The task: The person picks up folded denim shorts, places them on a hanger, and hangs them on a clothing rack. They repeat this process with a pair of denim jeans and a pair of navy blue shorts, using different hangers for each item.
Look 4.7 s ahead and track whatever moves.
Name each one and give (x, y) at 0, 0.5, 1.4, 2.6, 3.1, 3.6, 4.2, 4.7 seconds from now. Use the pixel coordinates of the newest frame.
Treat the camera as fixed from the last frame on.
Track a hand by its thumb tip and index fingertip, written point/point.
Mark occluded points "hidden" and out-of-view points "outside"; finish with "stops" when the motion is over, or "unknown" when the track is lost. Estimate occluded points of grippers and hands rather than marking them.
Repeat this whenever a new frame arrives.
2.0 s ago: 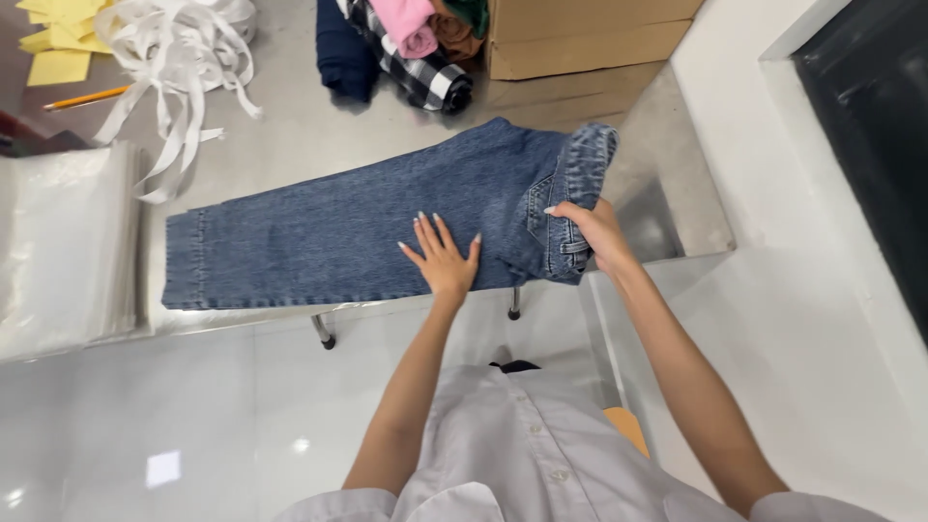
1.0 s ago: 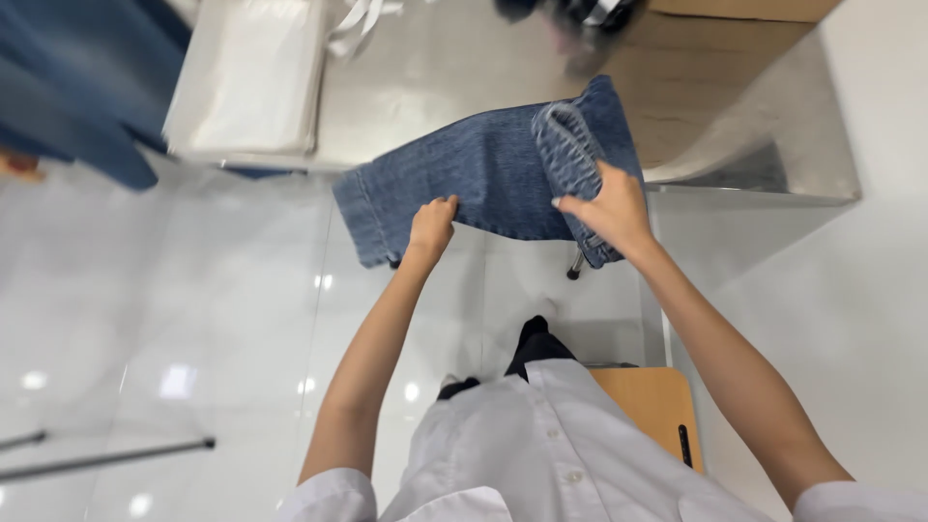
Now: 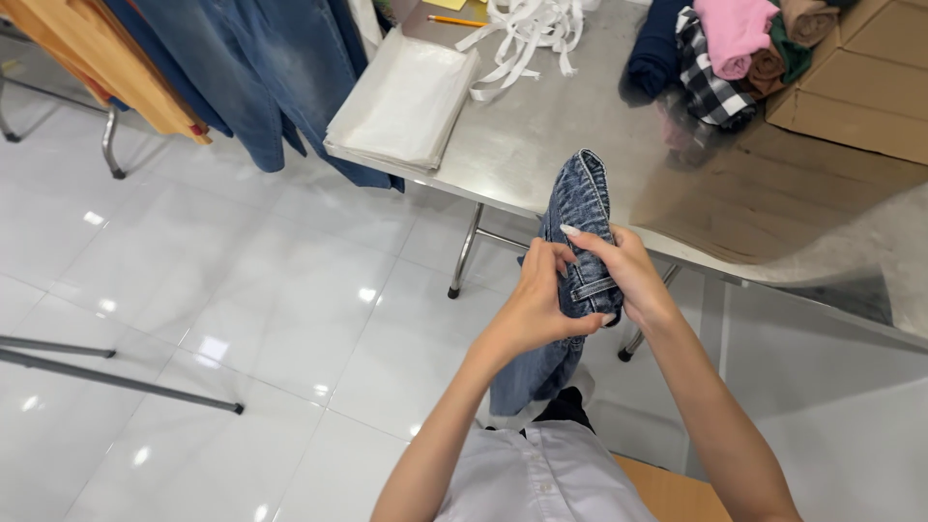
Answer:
blue denim jeans: (568, 268) (470, 298) (441, 306) (355, 365) (411, 330) (463, 272) (487, 230) (512, 219)
left hand: (604, 326)/(572, 264) (507, 282)/(453, 265) (475, 273)/(458, 294) (367, 372)/(378, 366) (342, 360)/(350, 359) (324, 303)/(325, 304) (345, 265)/(339, 269) (374, 239)/(365, 244)
right hand: (559, 229)/(567, 242) (510, 264)/(490, 258) (478, 256)/(466, 245) (409, 307)/(384, 287) (462, 248)/(437, 226) (604, 201)/(613, 196) (611, 164)/(617, 160) (621, 141)/(629, 126)

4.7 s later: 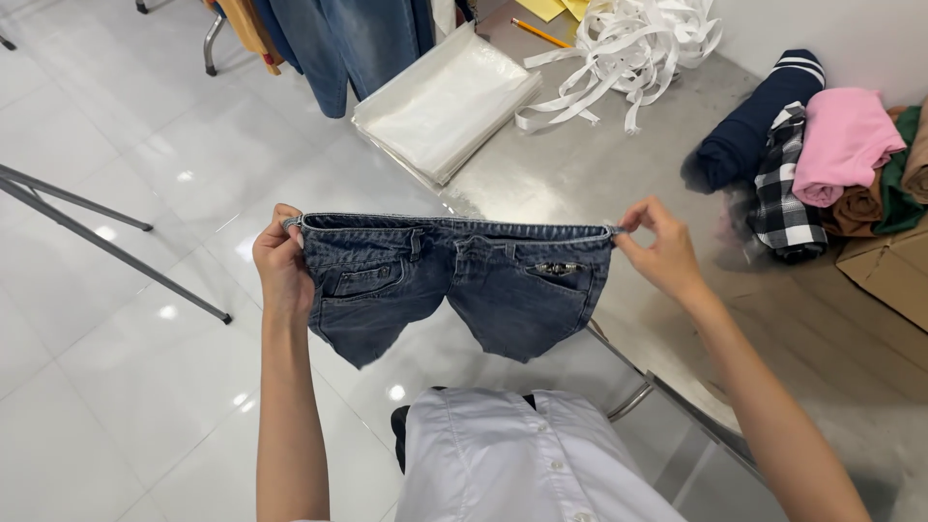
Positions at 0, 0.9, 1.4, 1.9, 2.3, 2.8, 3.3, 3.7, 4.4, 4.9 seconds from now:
blue denim jeans: (457, 276) (336, 290) (246, 266) (146, 186) (110, 137) (63, 148) (56, 168) (53, 168) (58, 175) (82, 171)
left hand: (311, 245)/(298, 247) (133, 250)/(132, 273) (39, 275)/(46, 272) outside outside outside outside outside outside outside
right hand: (615, 235)/(627, 224) (502, 194)/(503, 207) (342, 175)/(352, 178) (249, 91)/(259, 97) (203, 56)/(213, 65) (116, 67)/(125, 79) (110, 74)/(123, 88) (114, 81)/(126, 94) (134, 81)/(145, 95) (120, 88)/(133, 101)

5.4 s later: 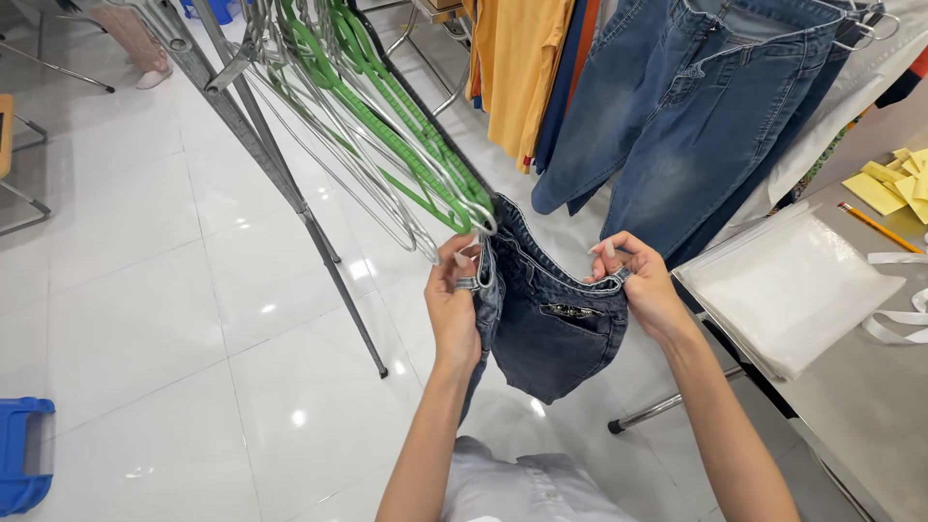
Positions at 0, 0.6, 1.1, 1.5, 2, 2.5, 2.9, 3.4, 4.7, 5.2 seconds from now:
blue denim jeans: (536, 312) (553, 315) (581, 296) (579, 282) (567, 306) (582, 356) (651, 395) (758, 463) outside (769, 503)
silver metal hanger: hidden (393, 148) (401, 114) (399, 113) (392, 115) (432, 162) (491, 209) (580, 283) outside outside
left hand: (462, 251)/(470, 240) (497, 214)/(495, 182) (504, 165)/(533, 192) (486, 174)/(511, 194) (480, 184)/(513, 220) (550, 264)/(574, 277) (617, 321)/(636, 343) (740, 407)/(756, 433) (816, 492)/(808, 487) (610, 386)/(627, 390)
right hand: (602, 242)/(594, 250) (625, 239)/(614, 246) (661, 236)/(649, 243) (661, 228)/(648, 235) (639, 225)/(626, 233) (626, 276)/(612, 273) (688, 316)/(671, 311) (788, 380)/(766, 372) (833, 444)/(824, 395) outside

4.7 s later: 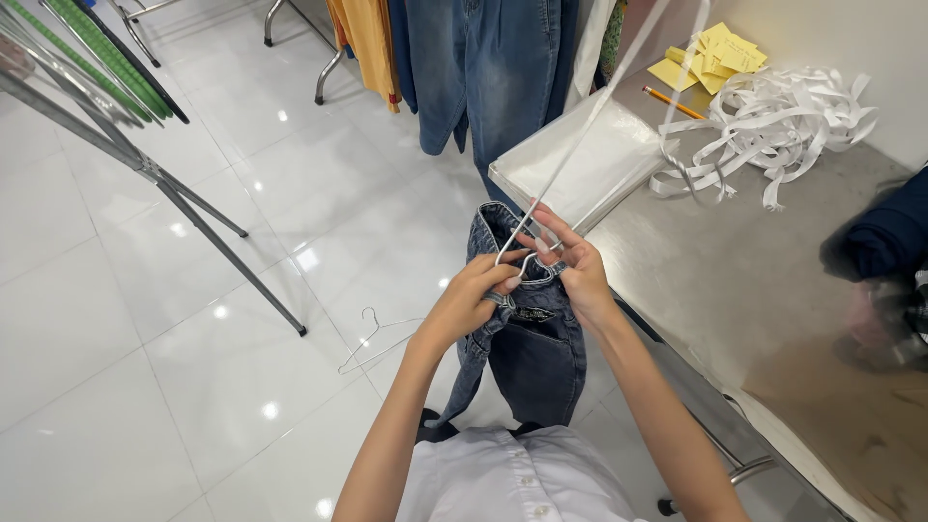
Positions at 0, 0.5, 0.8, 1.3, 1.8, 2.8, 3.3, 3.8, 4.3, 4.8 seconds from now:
blue denim jeans: (525, 326) (501, 306) (507, 320) (491, 312) (489, 327) (467, 316) (471, 315) (476, 325) (498, 325) (511, 324)
silver metal hanger: (631, 123) (802, 115) (797, 161) (500, 215) (494, 256) (504, 267) (484, 240) (457, 258) (456, 254) (485, 258)
left hand: (519, 283)/(521, 284) (362, 236)/(392, 243) (370, 235)/(396, 252) (317, 222)/(268, 216) (324, 223)/(342, 251) (314, 242)/(319, 277) (304, 254)/(307, 282) (289, 239)/(286, 255) (333, 233)/(326, 242) (358, 222)/(344, 229)
right hand: (538, 246)/(537, 212) (628, 216)/(654, 175) (647, 230)/(670, 192) (656, 286)/(612, 269) (632, 294)/(605, 286) (625, 249)/(642, 252) (638, 238)/(654, 226) (629, 266)/(609, 267) (652, 261)/(635, 257) (664, 281)/(658, 277)

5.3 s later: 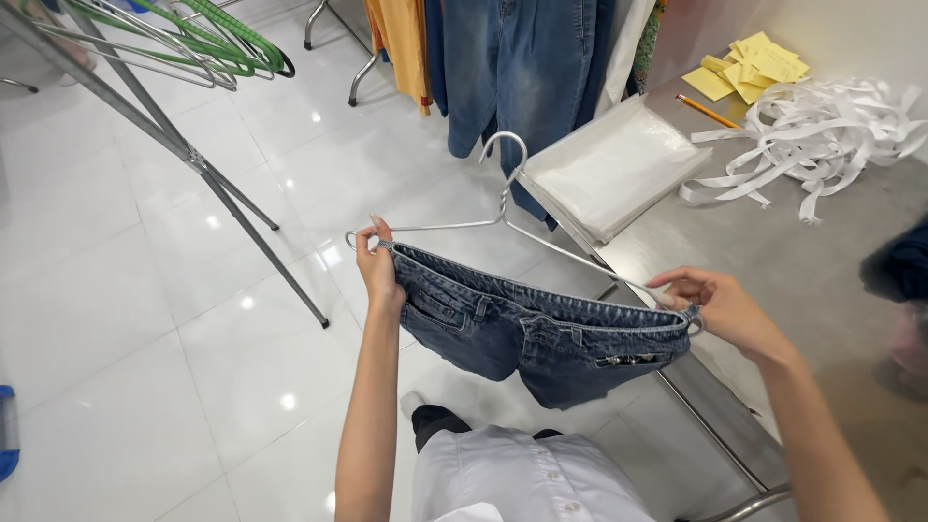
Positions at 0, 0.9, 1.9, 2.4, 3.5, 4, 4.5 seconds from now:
blue denim jeans: (529, 334) (516, 329) (501, 307) (462, 305) (505, 348) (496, 341) (489, 351)
silver metal hanger: (505, 239) (502, 245) (506, 229) (484, 264) (558, 303) (535, 309) (528, 316)
left hand: (376, 216)/(382, 236) (368, 221)/(372, 232) (351, 202)/(357, 216) (371, 214)/(381, 226) (394, 211)/(383, 210) (384, 211)/(384, 222) (425, 303)/(431, 297)
right hand: (659, 297)/(648, 290) (682, 314)/(661, 315) (656, 278)/(663, 296) (565, 311)/(561, 268) (561, 282)/(555, 295) (542, 302)/(534, 315) (567, 302)/(566, 328)

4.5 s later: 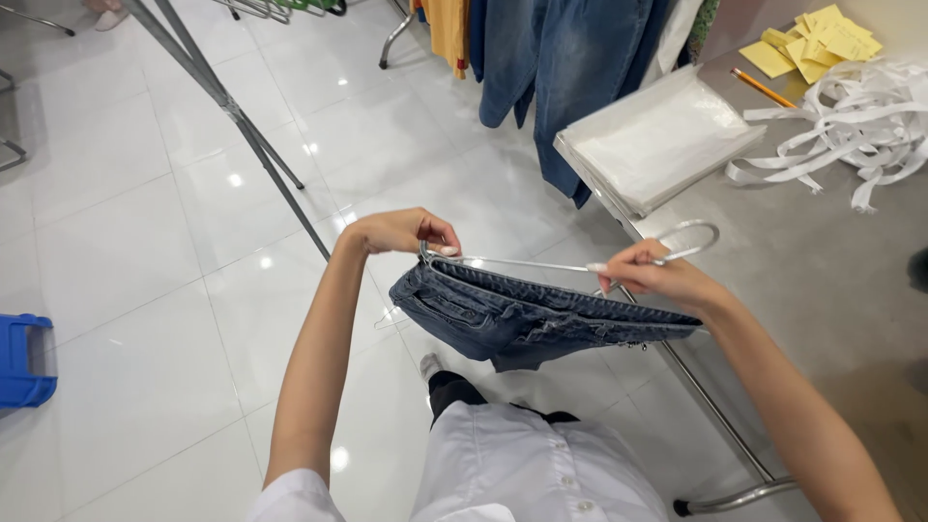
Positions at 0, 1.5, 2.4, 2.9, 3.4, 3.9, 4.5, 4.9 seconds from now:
blue denim jeans: (515, 316) (547, 234) (494, 73) outside outside outside stops
silver metal hanger: (566, 276) (565, 116) outside outside outside outside hidden hidden
left hand: (458, 259)/(464, 255) (518, 103)/(518, 78) outside outside outside outside (465, 86)/(470, 93) (466, 160)/(467, 166)
right hand: (602, 269)/(598, 295) (604, 168)/(594, 172) (554, 2)/(548, 15) outside outside outside (631, 109)/(632, 102) (593, 223)/(597, 224)

